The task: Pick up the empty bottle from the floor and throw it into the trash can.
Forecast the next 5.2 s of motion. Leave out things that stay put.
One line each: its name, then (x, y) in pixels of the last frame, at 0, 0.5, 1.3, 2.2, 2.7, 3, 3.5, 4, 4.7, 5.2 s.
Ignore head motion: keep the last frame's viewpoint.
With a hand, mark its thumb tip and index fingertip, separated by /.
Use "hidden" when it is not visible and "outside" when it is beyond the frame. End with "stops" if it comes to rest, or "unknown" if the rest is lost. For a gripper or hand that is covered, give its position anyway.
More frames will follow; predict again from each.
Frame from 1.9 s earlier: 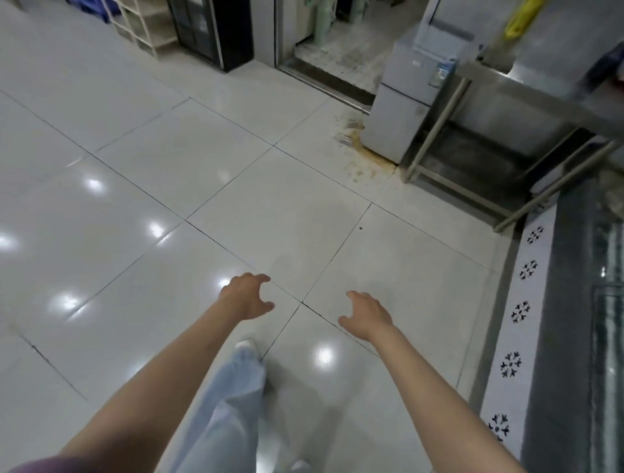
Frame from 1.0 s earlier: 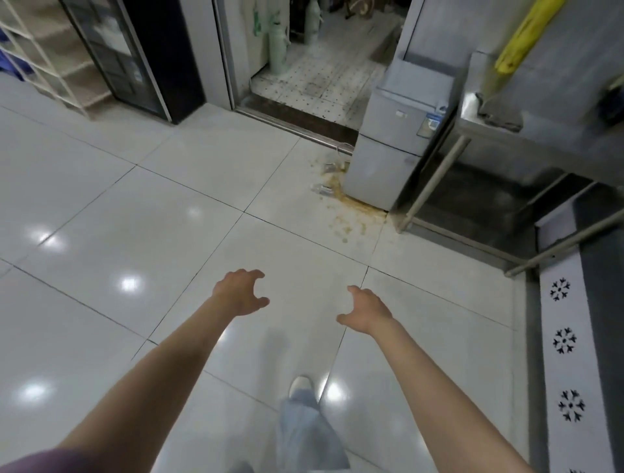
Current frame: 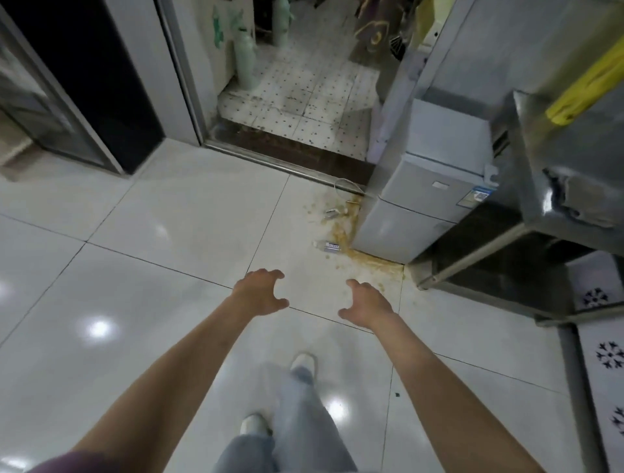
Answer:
clear plastic bottle with blue-white label: (333, 213) (333, 213) (333, 213) (333, 213) (333, 213) (333, 213) (336, 214) (336, 215) (338, 186) (341, 156)
clear plastic bottle with blue-white label: (329, 247) (329, 247) (329, 247) (329, 247) (329, 247) (329, 247) (332, 245) (332, 245) (328, 217) (328, 188)
left hand: (287, 300)/(281, 272) (288, 206)/(287, 190) (283, 141)/(293, 135) (311, 133)/(321, 135) (312, 177)/(323, 177) (320, 202)/(330, 201) (330, 217)/(340, 210) (329, 215)/(340, 208) (330, 183)/(345, 179) (333, 150)/(349, 146)
right hand: (339, 310)/(348, 279) (333, 217)/(345, 202) (299, 167)/(322, 167) (309, 158)/(328, 170) (309, 198)/(325, 208) (317, 220)/(333, 230) (325, 237)/(342, 246) (325, 238)/(342, 245) (321, 206)/(342, 215) (320, 174)/(345, 187)

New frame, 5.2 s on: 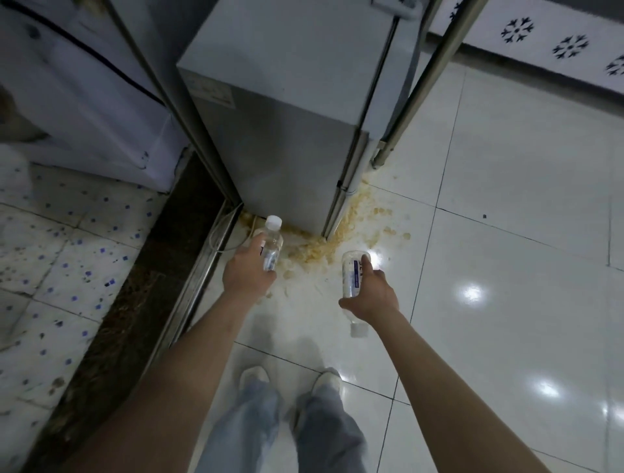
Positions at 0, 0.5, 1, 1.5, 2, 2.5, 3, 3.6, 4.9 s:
clear plastic bottle with blue-white label: (269, 250) (301, 262) (352, 291) (572, 337) outside outside outside outside outside
clear plastic bottle with blue-white label: (355, 285) (412, 329) (482, 412) outside outside outside outside outside outside
left hand: (274, 267)/(263, 232) (308, 290)/(301, 235) (353, 331)/(363, 261) (575, 386)/(572, 302) outside outside outside outside outside
right hand: (341, 300)/(367, 253) (392, 350)/(439, 289) (450, 435)/(532, 375) outside outside outside outside outside outside

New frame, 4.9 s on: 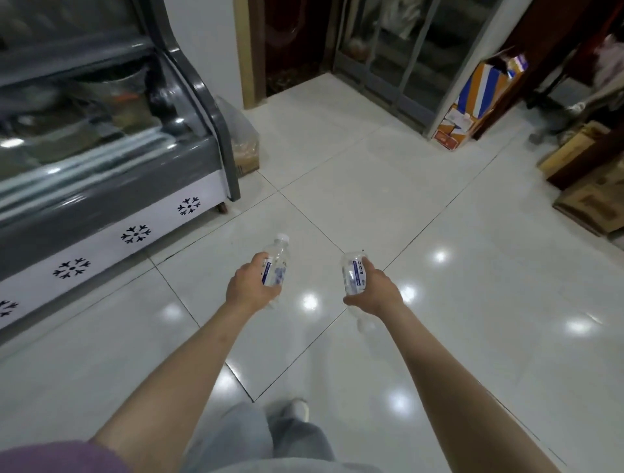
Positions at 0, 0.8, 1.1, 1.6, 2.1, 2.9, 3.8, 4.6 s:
clear plastic bottle with blue-white label: (274, 267) (283, 159) (283, 137) (287, 95) (260, 75) (217, 51) (205, 83) (220, 145)
clear plastic bottle with blue-white label: (357, 283) (346, 168) (341, 140) (334, 94) (301, 70) (253, 45) (228, 76) (233, 138)
left hand: (281, 283)/(267, 256) (290, 169)/(276, 152) (291, 146)/(276, 132) (298, 100)/(280, 92) (270, 79)/(253, 72) (226, 51)/(211, 50) (212, 82)/(198, 84) (229, 146)/(213, 143)
right hand: (345, 299)/(364, 256) (339, 179)/(349, 152) (334, 149)/(343, 125) (332, 102)/(332, 82) (300, 77)/(295, 61) (252, 48)/(249, 40) (229, 79)/(223, 73) (234, 142)/(231, 135)

